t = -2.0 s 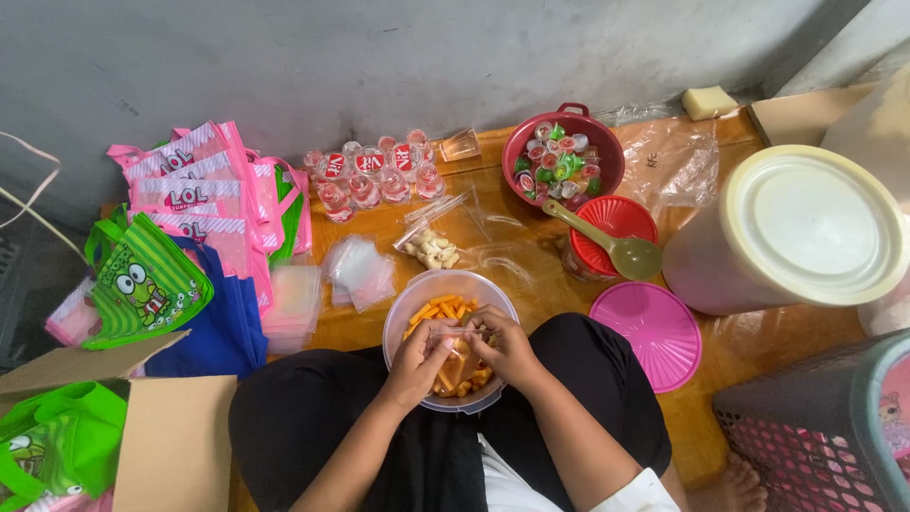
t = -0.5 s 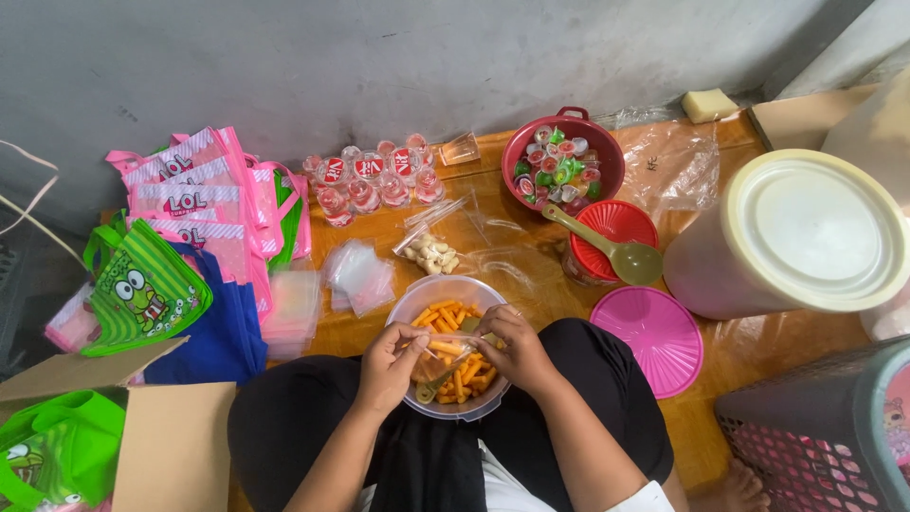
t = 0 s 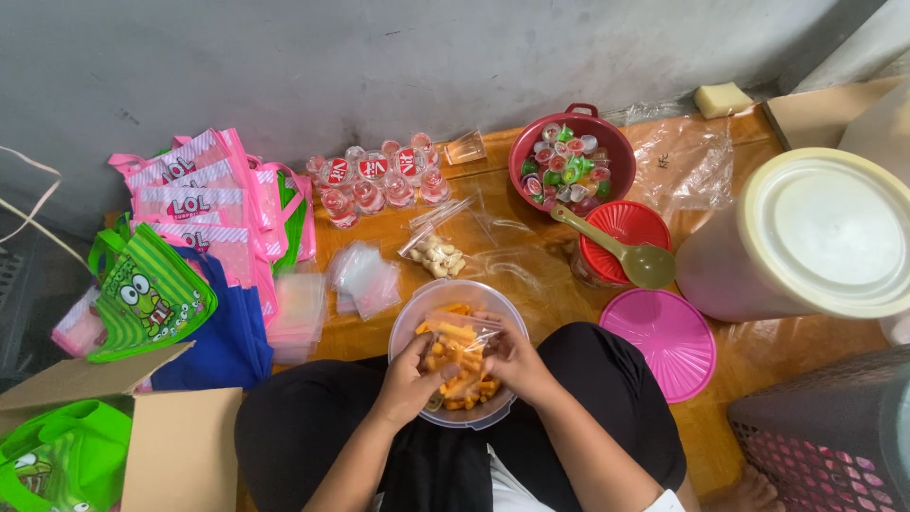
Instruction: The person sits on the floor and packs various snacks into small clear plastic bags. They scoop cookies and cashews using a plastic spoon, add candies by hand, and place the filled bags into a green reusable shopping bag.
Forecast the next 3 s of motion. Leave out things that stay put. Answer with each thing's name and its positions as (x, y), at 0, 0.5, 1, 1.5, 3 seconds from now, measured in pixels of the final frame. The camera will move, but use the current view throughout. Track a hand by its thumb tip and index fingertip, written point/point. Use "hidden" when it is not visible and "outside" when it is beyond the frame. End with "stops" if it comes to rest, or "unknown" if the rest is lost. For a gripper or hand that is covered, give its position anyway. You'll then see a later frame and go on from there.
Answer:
small clear bag of orange snack sticks: (458, 350) (506, 236) (476, 245) stops
round pink ribbed lid: (658, 344) (658, 344) (658, 344) (656, 338) (463, 349)
olive green plastic scoop: (438, 398) (467, 356) (462, 353) (466, 352) hidden
left hand: (458, 365)/(450, 334) (407, 337)/(392, 312) (402, 324)/(406, 316) (404, 319)/(411, 314) (439, 341)/(430, 297)
right hand: (485, 362)/(473, 316) (499, 255)/(526, 228) (517, 276)/(516, 257) (659, 342)/(719, 355) (445, 392)/(445, 339)

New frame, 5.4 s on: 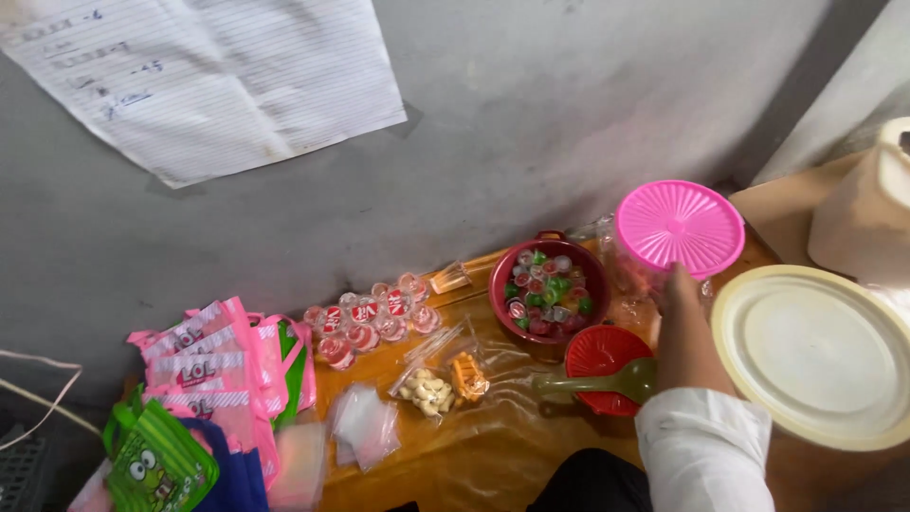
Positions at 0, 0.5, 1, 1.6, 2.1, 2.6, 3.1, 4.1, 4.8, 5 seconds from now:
olive green plastic scoop: (609, 383) (578, 402) (442, 499) (466, 462) (444, 497) (548, 431) (556, 413) (570, 407) (560, 410) (546, 420)
small red ribbed lid: (610, 370) (595, 394) (456, 488) (456, 502) outside (497, 407) (524, 407) stops
small clear tub of brown cookies: (586, 398) (581, 421) (458, 510) (466, 490) (466, 499) stops
small clear zip bag: hidden hidden hidden hidden hidden hidden (359, 426) (333, 425) (312, 439) (344, 495)
right hand: (668, 258)/(678, 279) (571, 433)/(605, 345) outside/(462, 434) (462, 490)/(484, 451) outside/(459, 503) (553, 442)/(553, 433) (540, 420)/(554, 421) (581, 396)/(569, 397) (556, 438)/(567, 423) (552, 406)/(557, 399)

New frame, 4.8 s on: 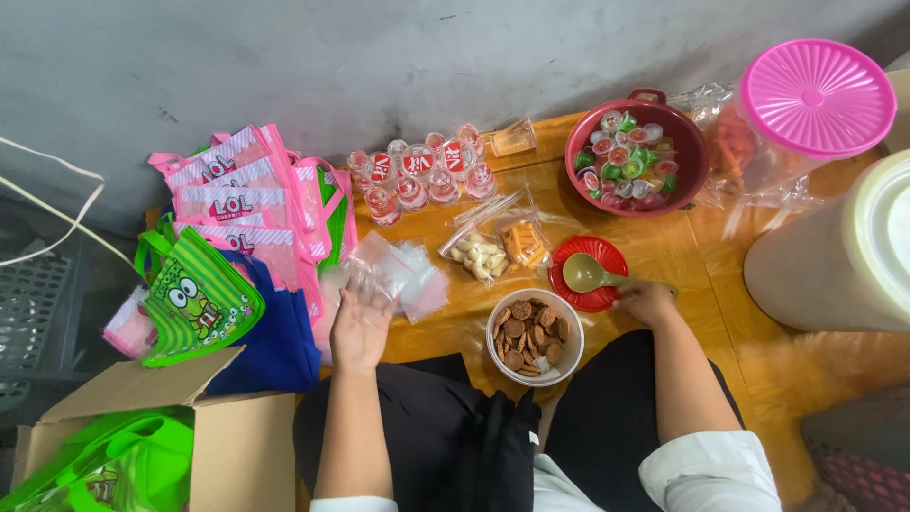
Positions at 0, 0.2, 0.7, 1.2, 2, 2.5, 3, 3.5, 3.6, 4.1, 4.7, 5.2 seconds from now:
olive green plastic scoop: (613, 280) (615, 281) (616, 294) (616, 294) (616, 294) (616, 294) (616, 294) (614, 286) (610, 283) (614, 286) (559, 356) (570, 335)
small clear zip bag: (377, 270) (423, 318) (482, 417) (477, 397) (485, 393) (503, 393) (490, 422) (448, 379) (443, 376) (443, 363) (443, 366) (451, 378)
left hand: (341, 289)/(354, 267) (376, 332)/(402, 305) (448, 439)/(415, 358) (479, 400)/(464, 410) (485, 403)/(481, 365) (491, 412)/(497, 387) (503, 456)/(490, 375) (453, 356)/(459, 338) (435, 343)/(449, 330) (443, 337)/(444, 329) (447, 339)/(445, 326) (469, 366)/(457, 336)
right hand: (606, 304)/(616, 293) (628, 266)/(630, 261) (509, 418)/(504, 384) (535, 384)/(536, 358) (483, 418)/(481, 410) (490, 422)/(480, 423) (496, 472)/(491, 466) (616, 284)/(635, 264) (617, 275)/(639, 266) (639, 276)/(646, 274) (550, 364)/(545, 357) (572, 330)/(565, 321)

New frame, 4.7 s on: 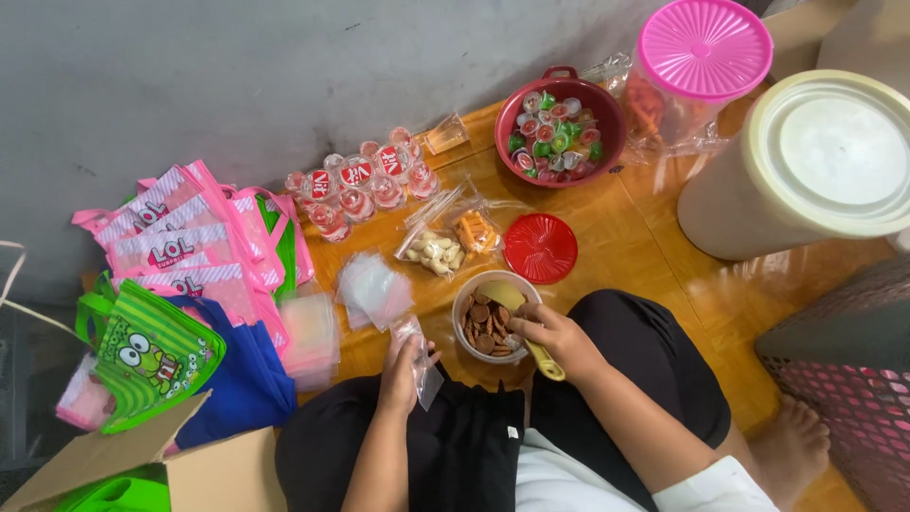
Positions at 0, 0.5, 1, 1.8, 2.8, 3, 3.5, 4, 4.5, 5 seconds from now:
olive green plastic scoop: (523, 323) (533, 303) (535, 304) (521, 308) (508, 342) (489, 373) (501, 345) (518, 306) (501, 319) (503, 321)
small clear zip bag: (418, 361) (428, 372) (432, 379) (445, 385) (435, 355) (434, 360) (428, 357) (437, 359) stops
left hand: (417, 333)/(414, 323) (443, 354)/(427, 330) (449, 364)/(430, 340) (461, 377)/(451, 343) (464, 358)/(423, 332) (461, 361)/(421, 332) (455, 358)/(421, 332) (465, 363)/(434, 334) stops
right hand: (516, 333)/(510, 327) (533, 298)/(525, 292) (538, 292)/(530, 289) (517, 305)/(515, 299) (506, 333)/(498, 335) (484, 371)/(475, 369) (496, 347)/(490, 337) (514, 303)/(510, 298) (498, 318)/(492, 312) (501, 312)/(496, 310)

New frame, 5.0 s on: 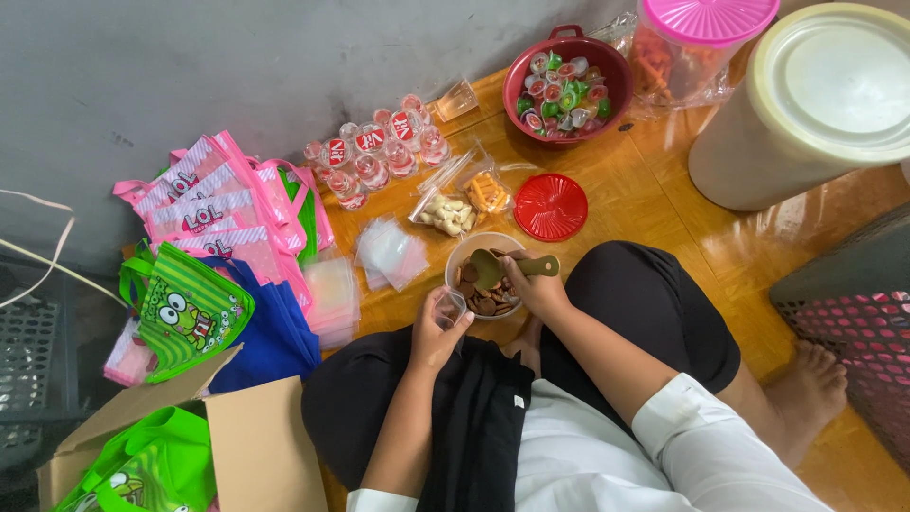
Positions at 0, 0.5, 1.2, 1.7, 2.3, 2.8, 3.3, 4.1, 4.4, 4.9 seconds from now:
olive green plastic scoop: (510, 267) (520, 265) (582, 209) (597, 210) (552, 224) (522, 296) (467, 293) (574, 186) (639, 168) (648, 163)
small red ribbed lid: (550, 206) (550, 206) (549, 202) (553, 207) (525, 211) (491, 276) (491, 277) (596, 193) (662, 176) (661, 175)
small clear tub of brown cookies: (488, 276) (488, 276) (488, 276) (488, 276) (488, 276) (488, 276) (489, 288) (586, 214) (645, 201) (645, 201)
small clear zip bag: (449, 310) (445, 311) (418, 314) (407, 286) (402, 281) (392, 296) (380, 304) (392, 300) (400, 287) (416, 283)
left hand: (473, 315)/(447, 289) (470, 314)/(440, 287) (397, 306)/(401, 269) (427, 291)/(417, 266) (418, 280)/(411, 261) (404, 290)/(397, 276) (391, 294)/(388, 285) (399, 296)/(399, 287) (412, 286)/(417, 282) (435, 288)/(427, 278)
right hand: (508, 258)/(503, 259) (512, 257)/(506, 256) (554, 215)/(546, 191) (545, 235)/(577, 176) (534, 229)/(534, 217) (501, 331)/(475, 305) (440, 323)/(443, 319) (542, 217)/(528, 195) (589, 193)/(587, 168) (551, 217)/(571, 152)

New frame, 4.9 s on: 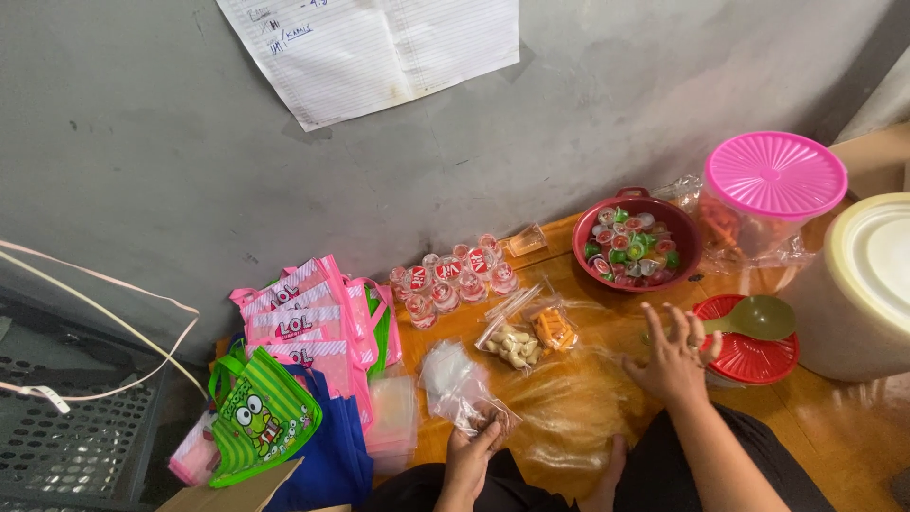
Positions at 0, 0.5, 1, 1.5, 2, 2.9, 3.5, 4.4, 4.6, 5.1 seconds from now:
small clear zip bag: (481, 415) (503, 431) (513, 421) (526, 425) (520, 448) (498, 423) (513, 422) (521, 431) stops
left hand: (499, 424)/(491, 411) (528, 447)/(529, 443) (519, 437)/(520, 433) (522, 435)/(527, 427) (521, 455)/(514, 438) (503, 428)/(510, 428) (527, 434)/(515, 421) (535, 438)/(524, 422) (522, 435)/(518, 425) (530, 438)/(527, 429)
right hand: (622, 365)/(642, 306) (524, 438)/(530, 446) (527, 427)/(528, 425) (530, 439)/(529, 437) (526, 446)/(529, 450) (530, 443)/(529, 425) (530, 419)/(534, 421) (525, 440)/(522, 422) (525, 433)/(524, 421) (527, 429)/(531, 421)

